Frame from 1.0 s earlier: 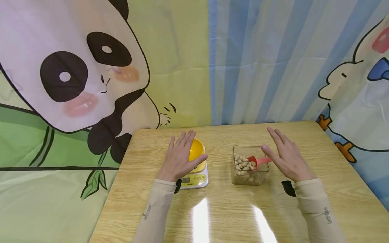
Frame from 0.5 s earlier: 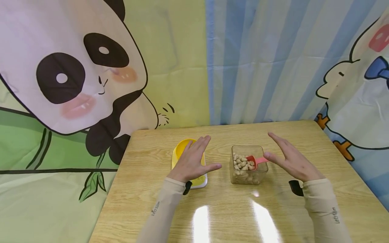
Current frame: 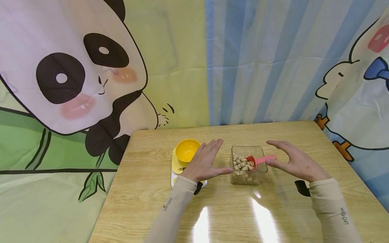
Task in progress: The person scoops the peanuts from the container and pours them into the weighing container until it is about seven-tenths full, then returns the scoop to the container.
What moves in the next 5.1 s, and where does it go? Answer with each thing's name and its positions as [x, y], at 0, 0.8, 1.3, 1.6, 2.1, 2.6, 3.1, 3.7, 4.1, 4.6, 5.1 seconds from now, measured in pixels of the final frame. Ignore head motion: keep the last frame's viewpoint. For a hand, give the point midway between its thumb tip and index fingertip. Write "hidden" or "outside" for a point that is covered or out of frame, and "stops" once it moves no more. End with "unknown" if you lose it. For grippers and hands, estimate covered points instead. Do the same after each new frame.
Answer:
pink plastic scoop: [256, 161] [256, 161] [256, 161] [255, 161] [254, 161] [254, 160] [257, 160] [259, 159] [262, 160] [263, 157] [262, 155]
scoopful of peanuts: hidden hidden hidden hidden hidden [243, 163] [246, 163] [248, 162] [250, 160] [249, 156] [248, 154]
left hand: [226, 155] [238, 158] stops
right hand: [266, 152] [264, 158] [264, 160] [262, 163] [261, 164] [263, 161] [267, 162] [270, 162] [273, 162] [275, 160] [274, 158]

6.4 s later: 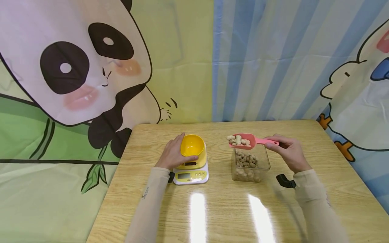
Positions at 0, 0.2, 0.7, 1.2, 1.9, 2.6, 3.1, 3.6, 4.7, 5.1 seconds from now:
pink plastic scoop: [254, 141] [248, 137] [228, 129] [209, 123] [212, 125] [209, 132] [209, 133] [209, 133] [224, 125] [239, 128]
scoopful of peanuts: [239, 140] [232, 137] [213, 129] [195, 125] [199, 127] [198, 135] [196, 141] [191, 149] stops
right hand: [266, 143] [259, 139] [239, 130] [219, 123] [220, 125] [217, 130] [215, 132] [215, 131] [233, 124] [250, 129]

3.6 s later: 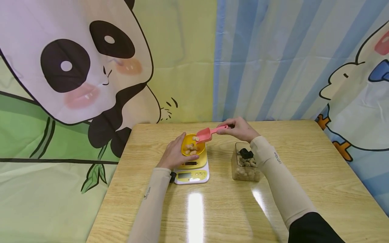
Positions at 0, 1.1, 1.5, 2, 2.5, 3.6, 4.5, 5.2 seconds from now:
pink plastic scoop: [210, 133] [225, 125] [240, 128] [260, 142] [267, 147] [265, 150] [261, 151] [259, 153]
left hand: [190, 144] [190, 144] [190, 144] [191, 144] [190, 144] [230, 149] [242, 156] [242, 157]
right hand: [216, 131] [235, 124] [251, 129] [272, 143] [278, 147] [274, 151] [268, 151] [266, 153]

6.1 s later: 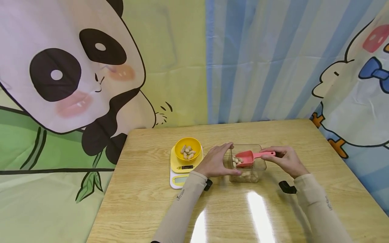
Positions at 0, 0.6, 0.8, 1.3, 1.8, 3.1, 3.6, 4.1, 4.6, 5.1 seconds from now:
pink plastic scoop: [253, 156] [249, 155] [251, 155] [255, 154] [259, 152] [262, 148] [259, 141] [248, 126] [228, 121] [217, 127]
scoopful of peanuts: [238, 161] [237, 158] [237, 158] [238, 154] [242, 151] [244, 147] [241, 141] [230, 127] [212, 123] [202, 131]
right hand: [262, 155] [258, 155] [259, 154] [264, 155] [269, 155] [271, 149] [269, 141] [257, 126] [236, 119] [225, 125]

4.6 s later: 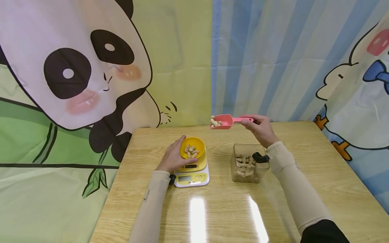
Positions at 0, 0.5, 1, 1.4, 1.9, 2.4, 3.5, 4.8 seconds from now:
pink plastic scoop: [232, 121] [221, 127] [217, 131] [211, 135] [212, 135] [223, 132] [261, 142] [257, 148]
scoopful of peanuts: [216, 123] [206, 130] [204, 136] [196, 145] hidden hidden hidden hidden
right hand: [240, 120] [229, 125] [223, 128] [215, 133] [216, 133] [229, 129] [270, 140] [262, 149]

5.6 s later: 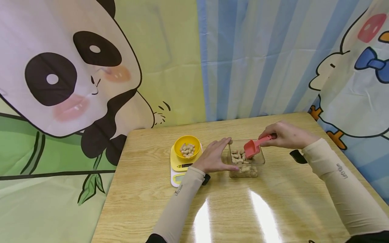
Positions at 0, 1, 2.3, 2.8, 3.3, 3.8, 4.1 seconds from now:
pink plastic scoop: [257, 144] [248, 150] [249, 150] [252, 151] [255, 149] stops
scoopful of peanuts: hidden [235, 158] [236, 156] [236, 154] [237, 151] [238, 150] [237, 148]
right hand: [260, 146] [252, 149] [256, 148] [261, 150] stops

